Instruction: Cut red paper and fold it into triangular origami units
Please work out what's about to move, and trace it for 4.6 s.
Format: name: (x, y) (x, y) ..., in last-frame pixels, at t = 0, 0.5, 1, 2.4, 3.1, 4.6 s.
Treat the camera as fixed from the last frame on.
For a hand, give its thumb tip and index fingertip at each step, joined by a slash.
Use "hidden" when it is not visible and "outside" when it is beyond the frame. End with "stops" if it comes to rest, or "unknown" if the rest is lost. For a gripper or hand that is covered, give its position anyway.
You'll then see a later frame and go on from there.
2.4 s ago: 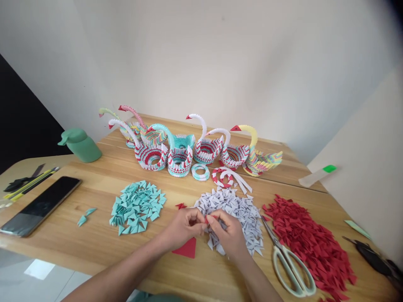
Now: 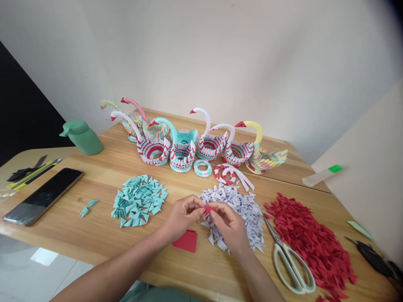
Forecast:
left hand: (209, 209)/(204, 210) (207, 215)/(209, 209) (207, 210)/(204, 206) (209, 213)/(208, 213) (208, 213)/(208, 217) (200, 216)/(208, 213)

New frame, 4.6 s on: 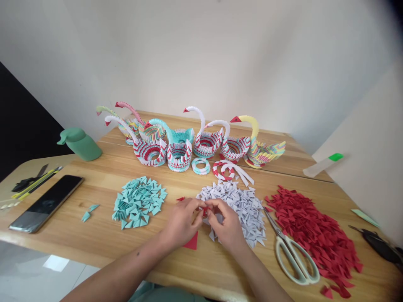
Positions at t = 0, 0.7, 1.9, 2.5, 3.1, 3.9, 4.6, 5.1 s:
right hand: (210, 211)/(204, 207) (205, 210)/(201, 205) (207, 214)/(203, 218) (206, 209)/(203, 208) (207, 206)/(207, 205) (210, 207)/(208, 196) (208, 205)/(205, 207) (206, 207)/(205, 211)

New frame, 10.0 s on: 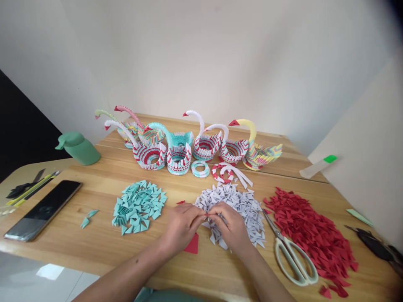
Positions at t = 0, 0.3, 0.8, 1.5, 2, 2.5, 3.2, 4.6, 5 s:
white-handled scissors: (285, 246) (285, 246) (285, 246) (278, 252) (231, 259) (229, 256) (228, 255) (224, 252) (225, 251)
small folded red paper piece: (207, 216) (207, 211) (205, 211) (203, 209) (203, 214) (202, 214) (202, 213) (199, 209) (198, 211)
left hand: (205, 215)/(208, 219) (207, 212)/(209, 212) (203, 210)/(205, 209) (201, 208)/(203, 207) (202, 210)/(204, 212) (201, 209)/(203, 212) (202, 210)/(203, 211) (199, 205)/(200, 207) (198, 205)/(199, 208)
right hand: (211, 213)/(209, 218) (213, 212)/(209, 215) (236, 221)/(230, 218) (282, 263)/(276, 242) (237, 268)/(227, 248) stops

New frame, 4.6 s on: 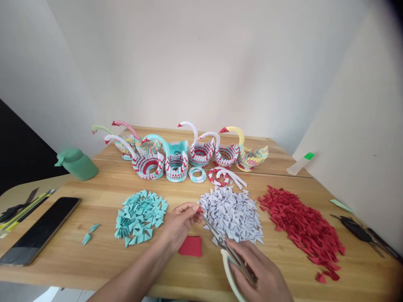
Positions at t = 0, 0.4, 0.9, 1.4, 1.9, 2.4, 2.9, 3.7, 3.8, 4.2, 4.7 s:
white-handled scissors: (227, 250) (227, 250) (225, 246) (234, 246) (235, 258) (278, 238) (285, 244) stops
small folded red paper piece: (200, 211) (200, 212) (202, 214) (211, 218) (199, 227) (194, 264) outside (217, 289) (214, 274) (192, 238) (176, 213)
left hand: (199, 206)/(200, 209) (199, 206)/(200, 210) (200, 206)/(200, 209) (209, 221)/(212, 209) (198, 221)/(197, 224) (194, 250)/(191, 253) outside (210, 277)/(215, 286) (209, 268)/(212, 276) (185, 241)/(187, 250) (173, 215)/(179, 216)
right hand: (235, 261)/(226, 242) (237, 261)/(227, 245) (240, 259)/(229, 240) (245, 261)/(236, 244) (250, 275)/(240, 258) (275, 254)/(271, 242) outside (222, 277)/(218, 283) (218, 267)/(214, 273) (207, 279)/(198, 273) (199, 289)/(202, 289)

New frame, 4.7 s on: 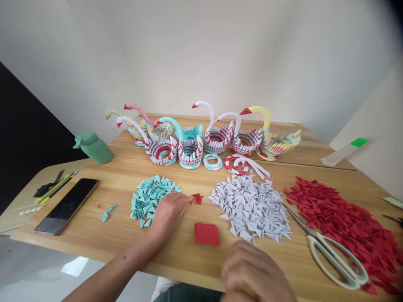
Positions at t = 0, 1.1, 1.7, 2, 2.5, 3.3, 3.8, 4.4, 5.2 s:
red paper rectangle: (207, 233) (213, 229) (217, 218) (217, 216) (218, 216) (218, 217) (218, 217) (221, 218) (218, 210)
left hand: (188, 202)/(193, 203) (217, 227)/(221, 228) (217, 217)/(217, 222) (218, 222)/(220, 215) (219, 223)/(220, 218) (220, 220)/(220, 220) (220, 219)/(220, 221) (222, 221)/(220, 218) (215, 210)/(210, 218)
right hand: (221, 284)/(223, 283) (221, 221)/(223, 231) (227, 219)/(224, 222) (226, 218)/(226, 222) (227, 216)/(223, 210) (226, 217)/(223, 214) (226, 217)/(223, 214) (222, 219)/(218, 213) (228, 212)/(225, 203)

